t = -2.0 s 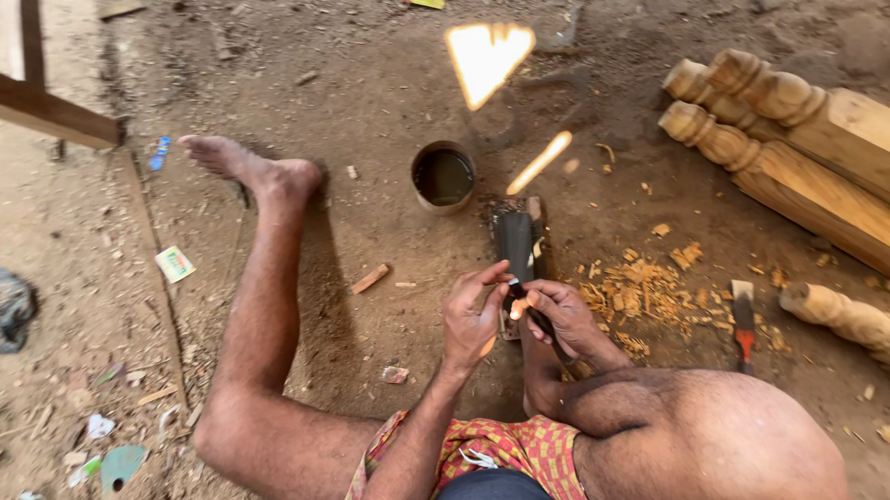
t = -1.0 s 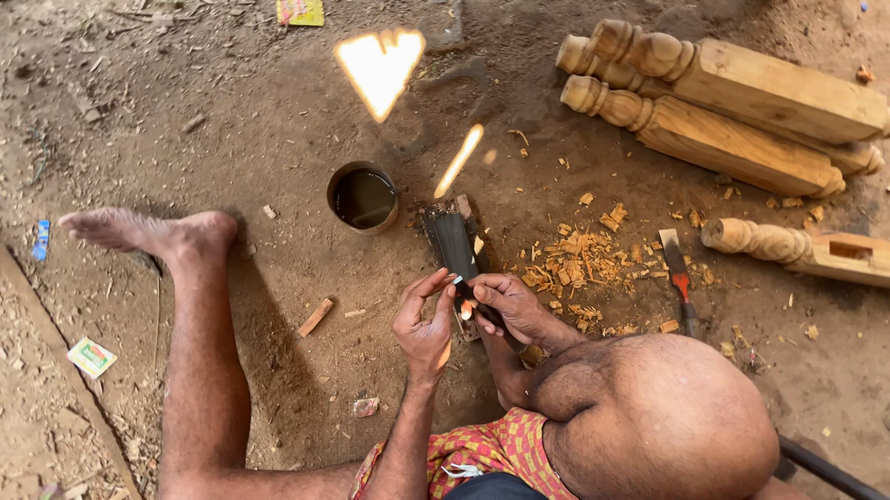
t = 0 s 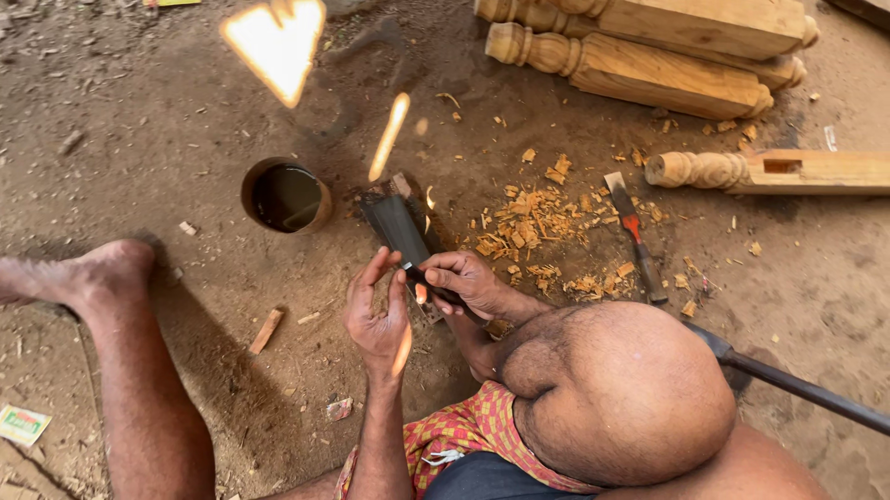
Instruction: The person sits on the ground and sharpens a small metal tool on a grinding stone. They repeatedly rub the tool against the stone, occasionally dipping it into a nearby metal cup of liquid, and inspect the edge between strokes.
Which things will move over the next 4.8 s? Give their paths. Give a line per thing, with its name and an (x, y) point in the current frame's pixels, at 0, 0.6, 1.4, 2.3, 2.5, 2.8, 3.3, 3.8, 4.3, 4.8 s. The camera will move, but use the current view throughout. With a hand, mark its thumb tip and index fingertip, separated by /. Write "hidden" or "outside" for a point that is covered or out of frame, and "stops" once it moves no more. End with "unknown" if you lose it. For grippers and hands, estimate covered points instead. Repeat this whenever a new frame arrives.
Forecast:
dark steel chisel with wooden handle: (452, 297) (440, 289) (438, 297) (461, 297) (458, 298) (455, 296) (449, 297) (467, 269) (460, 269) (449, 252)
left hand: (391, 271)/(375, 247) (388, 261)/(374, 232) (405, 270)/(414, 258) (441, 272)/(432, 258) (437, 270)/(426, 254) (431, 270)/(420, 253) (412, 279)/(406, 251) (401, 259)/(383, 231) (392, 260)/(388, 247) (379, 251)/(370, 224)
right hand: (429, 269)/(414, 277) (416, 265)/(401, 270) (437, 264)/(430, 277) (468, 258)/(452, 273) (465, 258)/(448, 271) (463, 256)/(448, 269) (454, 262)/(444, 270) (440, 249)/(434, 249) (434, 246)/(430, 250) (431, 232)/(420, 230)

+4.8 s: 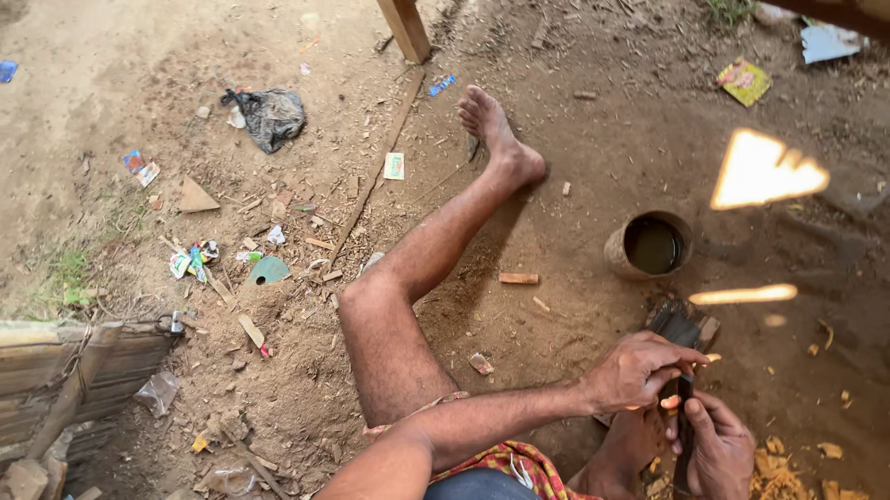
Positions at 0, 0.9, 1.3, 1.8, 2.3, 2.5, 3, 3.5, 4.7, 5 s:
dark steel chisel with wooden handle: (684, 431) (683, 422) (673, 432) (680, 459) (682, 471) (723, 477) outside (767, 476) (814, 475) outside
left hand: (674, 374)/(701, 359) (676, 381)/(697, 359) (668, 380)/(694, 352) (702, 298)/(686, 251) (698, 309)/(638, 297) (737, 382)/(707, 347) (784, 492)/(723, 401) (704, 481)/(711, 415) (673, 457)/(686, 392) (659, 469)/(666, 401)
right hand: (695, 406)/(684, 392) (697, 406)/(691, 391) (687, 410)/(678, 397) (692, 422)/(686, 411) (694, 425)/(690, 412) (721, 421)/(713, 412) (746, 432)/(733, 416) (728, 422)/(721, 417) unknown

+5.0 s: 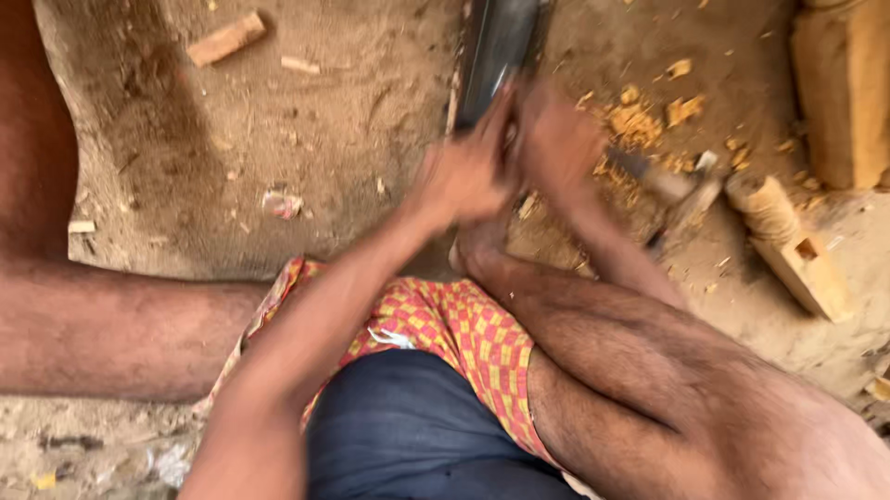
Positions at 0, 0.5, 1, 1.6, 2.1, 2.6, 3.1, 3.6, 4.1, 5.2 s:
dark steel chisel with wooden handle: (623, 161) (646, 104) (653, 75) (594, 170) (592, 156) (615, 97) (641, 62) (632, 90) (606, 137) (643, 59)
left hand: (512, 175)/(501, 91) (528, 139)/(512, 73) (513, 100)/(522, 34) (493, 184)/(481, 89) (490, 174)/(487, 66) (502, 144)/(493, 44) (519, 115)/(512, 2) (502, 125)/(498, 48) (489, 146)/(485, 69) (509, 101)/(503, 14)
right hand: (534, 93)/(538, 80) (553, 65)/(557, 57) (557, 48)/(564, 41) (519, 115)/(517, 107) (505, 91)/(520, 77) (525, 74)/(527, 50) (537, 38)/(556, 12) (535, 70)/(542, 60) (526, 83)/(535, 79) (553, 29)/(561, 17)

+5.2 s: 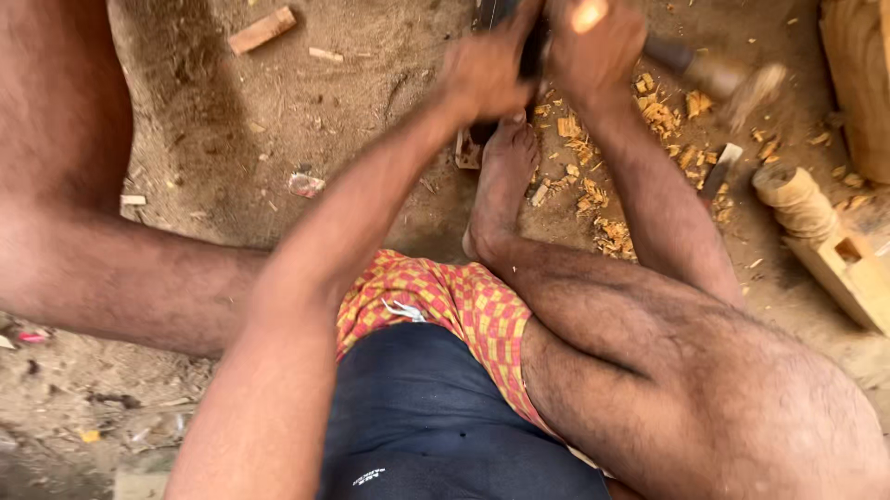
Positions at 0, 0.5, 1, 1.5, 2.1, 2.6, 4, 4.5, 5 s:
dark steel chisel with wooden handle: (659, 50) (662, 46) (634, 86) (601, 133) (632, 33) (637, 25) (616, 107) (645, 83) (558, 157)
left hand: (526, 97)/(520, 13) (530, 93)/(517, 4) (524, 122)/(506, 29) (505, 159)/(492, 60) (524, 101)/(513, 0) (524, 92)/outside (509, 132)/(502, 33) (535, 74)/outside (524, 86)/(535, 70)
right hand: (566, 22)/(574, 11) (562, 28)/(561, 20) (544, 58)/(543, 51) (521, 89)/(509, 67) (538, 34)/(545, 17) (535, 19)/(540, 5) (522, 75)/(528, 43) (557, 18)/(572, 3) (563, 110)/(550, 105)

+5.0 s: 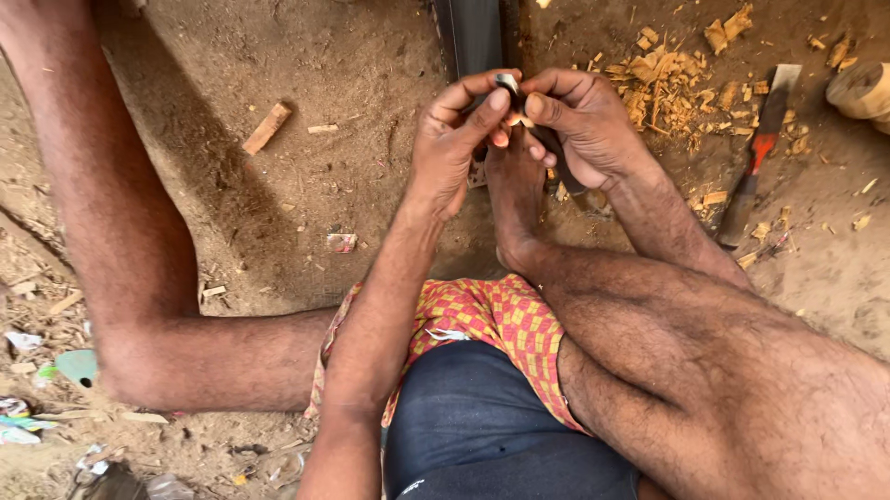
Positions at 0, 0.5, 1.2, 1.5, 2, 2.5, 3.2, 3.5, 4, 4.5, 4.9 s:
dark steel chisel with wooden handle: (551, 146) (537, 152) (531, 166) (526, 167) (531, 169) (534, 180) (536, 170) (547, 169) (559, 166) (552, 167) (598, 135)
left hand: (493, 91)/(502, 70) (477, 91)/(494, 86) (470, 83)/(482, 81) (471, 95)/(478, 76) (482, 112)/(485, 97) (477, 121)/(480, 85) (487, 88)/(474, 33) (496, 70)/outside (477, 48)/outside (451, 4)/(451, 4) (504, 40)/outside
right hand: (539, 100)/(527, 98) (518, 117)/(509, 104) (513, 110)/(508, 114) (509, 117)/(503, 124) (516, 129)/(503, 137) (514, 135)/(503, 137) (526, 127)/(514, 123) (542, 115)/(530, 106) (555, 123)/(546, 115) (544, 126)/(534, 113) (610, 85)/(608, 80)

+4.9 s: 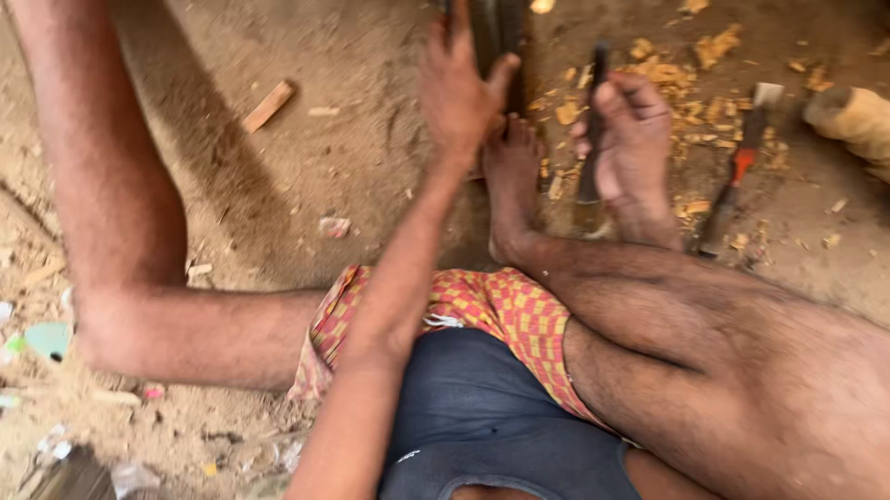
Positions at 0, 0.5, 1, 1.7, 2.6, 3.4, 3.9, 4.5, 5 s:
dark steel chisel with wooden handle: (594, 136) (613, 97) (648, 52) outside (667, 4) (637, 30) (633, 10) (612, 99) (615, 129)
left hand: (509, 44)/outside (514, 94)/(462, 30) (548, 133)/(506, 34) (545, 95)/(533, 12) (546, 101)/(515, 9) (529, 110)/(499, 21) (528, 106)/(494, 5) (515, 141)/(485, 57) (519, 137)/(487, 60)
right hand: (607, 89)/(606, 85) (549, 76)/(557, 62) (552, 24)/(547, 29) outside (551, 14)/(564, 20) (533, 41)/(535, 32) (534, 11)/outside (524, 81)/(513, 56) (526, 102)/(519, 78)

